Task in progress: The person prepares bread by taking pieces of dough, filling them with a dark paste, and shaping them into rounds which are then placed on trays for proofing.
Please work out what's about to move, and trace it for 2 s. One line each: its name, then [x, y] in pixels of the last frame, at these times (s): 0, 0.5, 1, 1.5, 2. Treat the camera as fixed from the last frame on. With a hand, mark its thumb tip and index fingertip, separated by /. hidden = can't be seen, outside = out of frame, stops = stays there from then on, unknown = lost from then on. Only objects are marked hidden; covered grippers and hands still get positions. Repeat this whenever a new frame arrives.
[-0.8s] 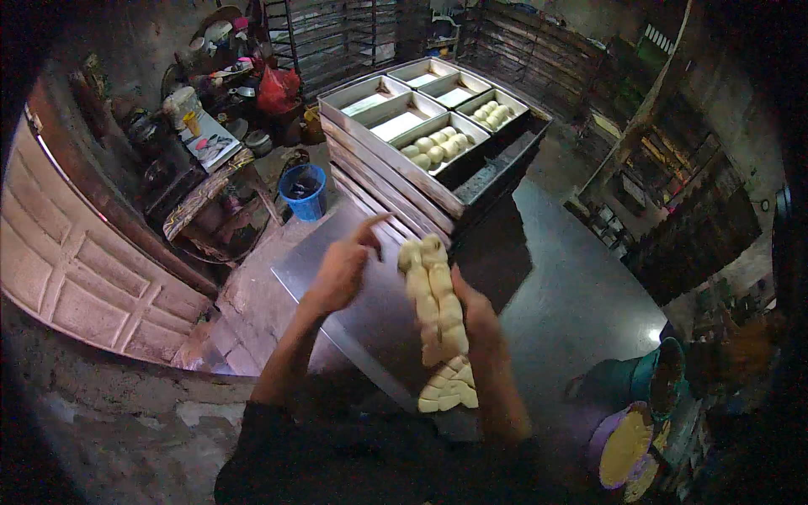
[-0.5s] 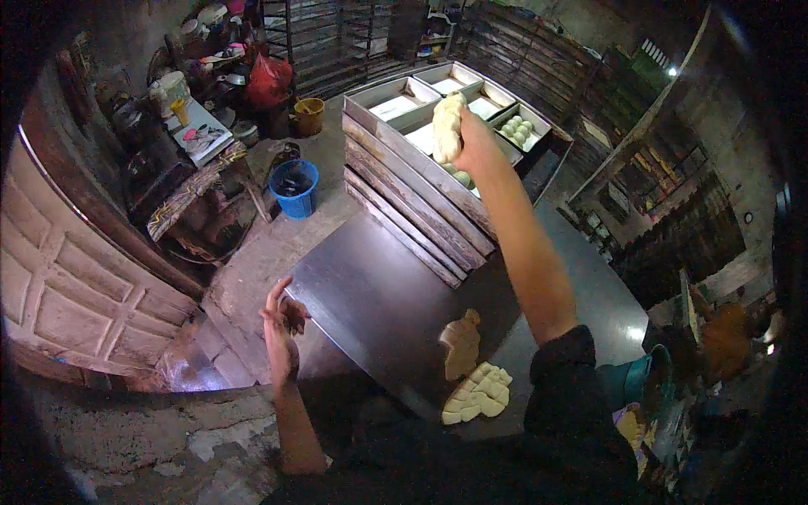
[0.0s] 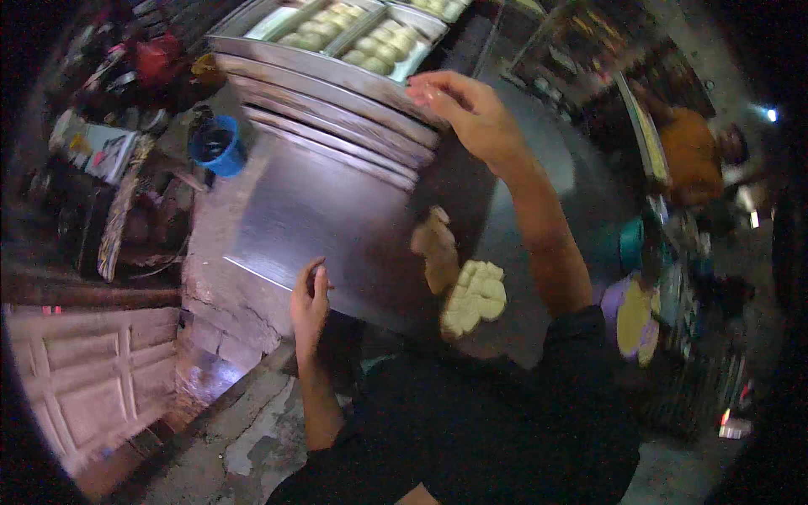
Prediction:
small pale dough piece: hidden [487, 277] [598, 363] [638, 377] [634, 325]
left hand: [323, 272]/[323, 263] [471, 315]/[473, 302] [574, 349]/[576, 334] [643, 397]/[645, 376] [637, 334]/[633, 305]
right hand: [428, 93]/[418, 85] [480, 280]/[492, 272] [592, 375]/[598, 353] [639, 385]/[638, 366] [654, 330]/[652, 305]

